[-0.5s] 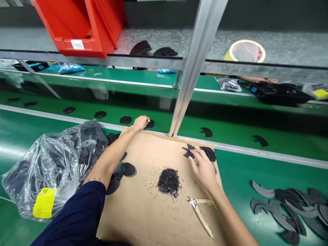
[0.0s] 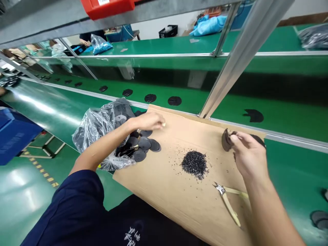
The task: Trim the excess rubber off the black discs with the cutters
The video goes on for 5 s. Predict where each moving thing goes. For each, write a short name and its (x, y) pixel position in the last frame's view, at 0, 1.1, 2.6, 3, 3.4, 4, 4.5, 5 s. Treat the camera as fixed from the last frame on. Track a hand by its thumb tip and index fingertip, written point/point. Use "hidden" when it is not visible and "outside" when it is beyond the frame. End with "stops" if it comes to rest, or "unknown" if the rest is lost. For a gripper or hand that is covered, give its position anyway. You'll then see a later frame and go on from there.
yellow-handled cutters: (227, 197) (227, 197) (227, 197) (227, 197) (227, 197) (225, 197) (232, 195) (217, 194)
black disc: hidden (200, 177) (204, 196) (204, 199) (205, 196) (194, 177) (192, 177) (194, 182)
black crescent piece with stem: (227, 140) (208, 180) (210, 198) (210, 201) (211, 199) (199, 179) (199, 180) (199, 185)
right hand: (228, 133)/(228, 134) (202, 173)/(199, 168) (209, 192)/(202, 185) (208, 193)/(202, 188) (207, 192)/(202, 186) (208, 196)/(213, 177) (229, 196)/(222, 181) (213, 194)/(209, 182)

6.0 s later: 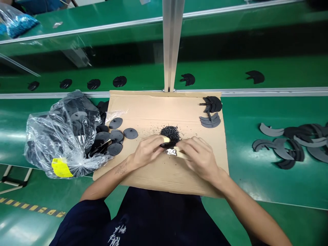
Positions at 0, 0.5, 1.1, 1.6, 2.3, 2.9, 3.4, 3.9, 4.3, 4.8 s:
yellow-handled cutters: (178, 152) (185, 151) (184, 154) (186, 151) (201, 152) (210, 154) stops
black disc: (168, 145) (167, 151) (168, 157) (167, 149) (155, 91) (126, 82) stops
black disc: (131, 133) (131, 133) (131, 133) (131, 133) (131, 133) (131, 133) (129, 133) (140, 134) (167, 153) (170, 156)
black crescent piece with stem: (173, 144) (174, 154) (175, 160) (172, 150) (160, 92) (129, 82) stops
black crescent piece with stem: (188, 79) (188, 79) (188, 79) (188, 79) (188, 79) (188, 79) (178, 80) (196, 113) (171, 173) (179, 168)
left hand: (167, 146)/(171, 142) (163, 148)/(170, 144) (163, 152)/(172, 147) (156, 146)/(167, 143) (154, 93)/(157, 93) (142, 88)/(143, 89) (131, 130)/(134, 128) (142, 129)/(146, 129) (165, 144)/(170, 148) (165, 149)/(173, 148)
right hand: (179, 147)/(173, 147) (185, 147)/(179, 142) (188, 148)/(180, 147) (181, 150)/(179, 143) (195, 151)/(194, 142) (205, 120)/(197, 117) (172, 64)/(175, 66) (216, 99)/(209, 105) (171, 162)/(165, 144) (170, 156)/(171, 148)

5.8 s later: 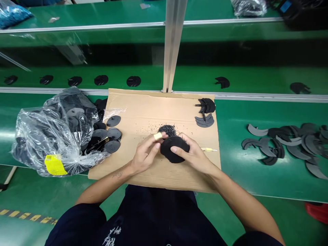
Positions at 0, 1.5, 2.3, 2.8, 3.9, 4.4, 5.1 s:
yellow-handled cutters: (206, 149) (206, 149) (199, 154) (183, 161) (183, 149) (182, 146) (180, 149)
black disc: (172, 148) (169, 154) (162, 150) (163, 159) (164, 150) (163, 143) (162, 151)
black crescent piece with stem: (180, 150) (176, 154) (170, 150) (171, 156) (168, 152) (169, 144) (170, 154)
left hand: (159, 143)/(167, 133) (171, 155)/(177, 146) (161, 149)/(165, 152) (165, 156)/(168, 154) (167, 154)/(169, 148) (166, 144)/(165, 140) (166, 150)/(169, 147)
right hand: (170, 145)/(175, 145) (172, 157)/(169, 150) (198, 156)/(197, 145) (181, 164)/(182, 149) (180, 150)/(179, 143) (176, 145)/(176, 140) (182, 146)/(178, 142)

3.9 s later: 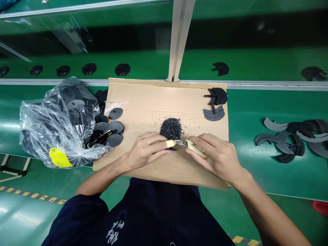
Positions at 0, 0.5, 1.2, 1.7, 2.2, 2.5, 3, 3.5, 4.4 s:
yellow-handled cutters: (191, 146) (189, 143) (189, 146) (188, 147) (187, 148) (186, 149) (186, 148) (202, 147) (209, 148)
black disc: (169, 146) (169, 138) (168, 147) (168, 149) (169, 151) (169, 152) (172, 147) (147, 103) (147, 72)
black crescent piece with stem: (174, 148) (174, 139) (176, 150) (177, 152) (178, 153) (178, 154) (178, 149) (152, 102) (150, 71)
left hand: (172, 150)/(174, 143) (171, 139)/(170, 135) (171, 146)/(175, 142) (172, 150)/(174, 144) (170, 152)/(176, 142) (171, 153)/(175, 145) (166, 148)/(175, 145) (144, 97)/(148, 101) (143, 71)/(145, 69)
right hand: (186, 146)/(186, 139) (183, 140)/(182, 135) (189, 142)/(185, 138) (191, 139)/(185, 138) (190, 142)/(185, 138) (192, 141)/(186, 142) (185, 149)/(185, 143) (197, 150)/(198, 141) (215, 135)/(207, 132)

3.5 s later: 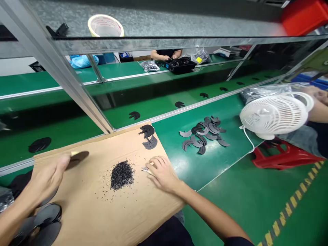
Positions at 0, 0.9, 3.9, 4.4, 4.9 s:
yellow-handled cutters: (150, 170) (151, 169) (157, 166) stops
black disc: (76, 159) (80, 128) hidden hidden (30, 141)
black disc: (49, 197) (49, 197) (112, 172) (112, 171) (117, 167)
black crescent piece with stem: (83, 156) (84, 127) hidden hidden (37, 139)
black crescent piece with stem: (148, 130) (148, 130) (121, 174) (120, 172) (126, 167)
left hand: (69, 156)/(79, 157) (74, 130)/(77, 127) unknown
right hand: (147, 175)/(145, 167) (148, 156)/(145, 156) (115, 172)/(119, 168) (116, 170)/(121, 168) (120, 166)/(123, 165)

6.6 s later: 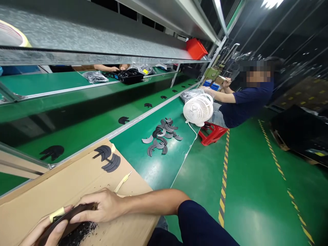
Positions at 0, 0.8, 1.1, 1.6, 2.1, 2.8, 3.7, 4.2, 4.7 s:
yellow-handled cutters: (121, 184) (121, 184) (113, 188) (88, 194) (88, 194) (96, 195) (64, 235) (74, 218) (66, 225)
black disc: (60, 223) outside outside (50, 244) outside outside outside outside (49, 242)
black crescent piece with stem: (82, 210) (57, 236) outside (62, 235) (66, 237) (59, 241) outside (60, 241) (60, 233)
right hand: (63, 224)/(70, 215) (83, 229)/(78, 218) (124, 196)/(115, 185) (69, 237)/(61, 235) (69, 237)/(58, 245) (99, 207)/(95, 193) (77, 230)/(76, 213) (81, 217)/(84, 204) (78, 218)/(70, 219)

